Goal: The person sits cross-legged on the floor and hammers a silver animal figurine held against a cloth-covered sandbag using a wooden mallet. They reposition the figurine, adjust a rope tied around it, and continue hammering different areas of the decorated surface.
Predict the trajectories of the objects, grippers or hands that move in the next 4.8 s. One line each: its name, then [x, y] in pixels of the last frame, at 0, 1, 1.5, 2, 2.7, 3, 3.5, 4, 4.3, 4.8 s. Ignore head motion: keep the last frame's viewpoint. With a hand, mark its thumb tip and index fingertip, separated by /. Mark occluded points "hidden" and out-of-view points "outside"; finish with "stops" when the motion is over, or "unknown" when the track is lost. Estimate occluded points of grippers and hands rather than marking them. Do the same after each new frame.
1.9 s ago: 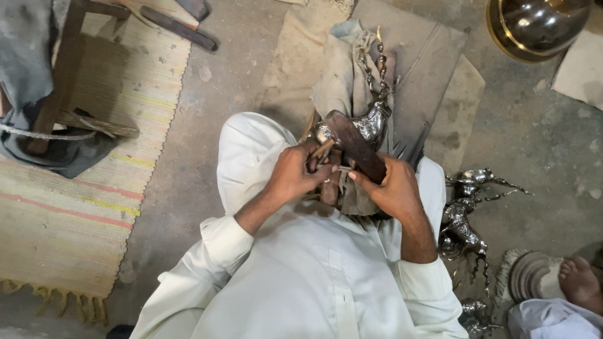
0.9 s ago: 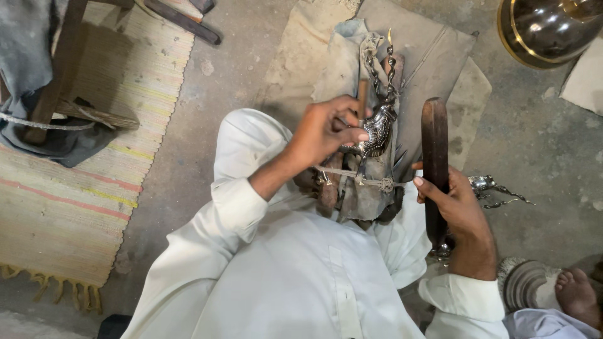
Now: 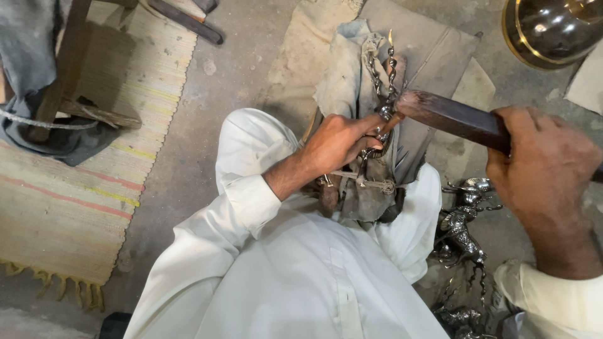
dark wooden mallet stick: [499, 132] [496, 140] [496, 137] [494, 125] [493, 136] [494, 123] [495, 125] [493, 127] [483, 128] [478, 124]
small brown chisel: [388, 125] [386, 130] [384, 124] [385, 121] [382, 124] [379, 124] [377, 126] [374, 127] [372, 127] [372, 122]
left hand: [379, 143]/[379, 125] [370, 143]/[379, 126] [375, 140]/[377, 120] [373, 140]/[377, 121] [368, 142]/[373, 124] [362, 141]/[370, 124] [352, 143]/[365, 127] [340, 146]/[364, 125] [338, 145]/[361, 124] [352, 138]/[367, 118]
right hand: [493, 142]/[505, 126] [495, 146]/[505, 137] [490, 141]/[500, 132] [486, 138]/[499, 128] [483, 141]/[498, 131] [483, 139]/[500, 131] [480, 143]/[494, 128] [481, 146]/[492, 135] [475, 143]/[492, 133] [467, 139]/[490, 122]

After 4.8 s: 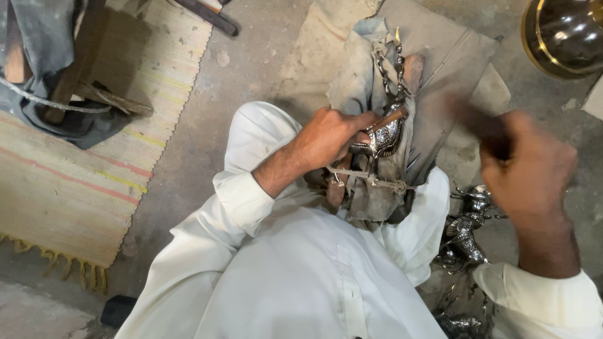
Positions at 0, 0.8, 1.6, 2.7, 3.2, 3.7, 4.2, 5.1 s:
dark wooden mallet stick: [492, 130] [486, 86] [462, 85] [452, 64] [450, 64] [450, 61] [456, 90] [460, 93]
small brown chisel: [383, 122] [355, 113] [353, 118] [346, 118] [346, 119] [346, 119] [331, 118] [351, 123]
left hand: [362, 137]/[378, 118] [358, 135]/[349, 115] [355, 136]/[350, 119] [355, 140]/[348, 123] [354, 143]/[347, 125] [353, 144]/[350, 124] [348, 135]/[338, 123] [354, 140]/[350, 119]
right hand: [480, 144]/[504, 128] [469, 108]/[496, 98] [464, 98]/[455, 71] [451, 92]/[440, 59] [454, 92]/[441, 62] [449, 88]/[441, 53] [462, 106]/[446, 77] [469, 107]/[475, 85]

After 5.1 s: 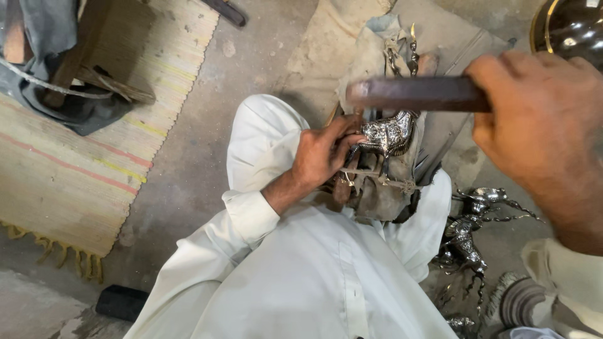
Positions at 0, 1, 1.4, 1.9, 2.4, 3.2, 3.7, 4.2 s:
dark wooden mallet stick: [471, 94] [476, 114] [457, 116] [450, 95] [465, 52] [469, 53] [472, 62] [466, 69]
small brown chisel: [357, 121] [330, 103] [340, 86] [354, 87] [355, 90] [356, 99] [353, 95] [353, 102]
left hand: [360, 137]/[357, 117] [344, 119]/[339, 108] [349, 110]/[352, 89] [361, 110]/[368, 87] [359, 113]/[365, 95] [357, 120]/[359, 102] stops
right hand: [479, 109]/[488, 87] [478, 126]/[477, 102] [447, 141]/[466, 121] [449, 117]/[463, 90] [471, 68]/[465, 35] [474, 77]/[477, 42] [483, 80]/[481, 55] [478, 84]/[477, 60]

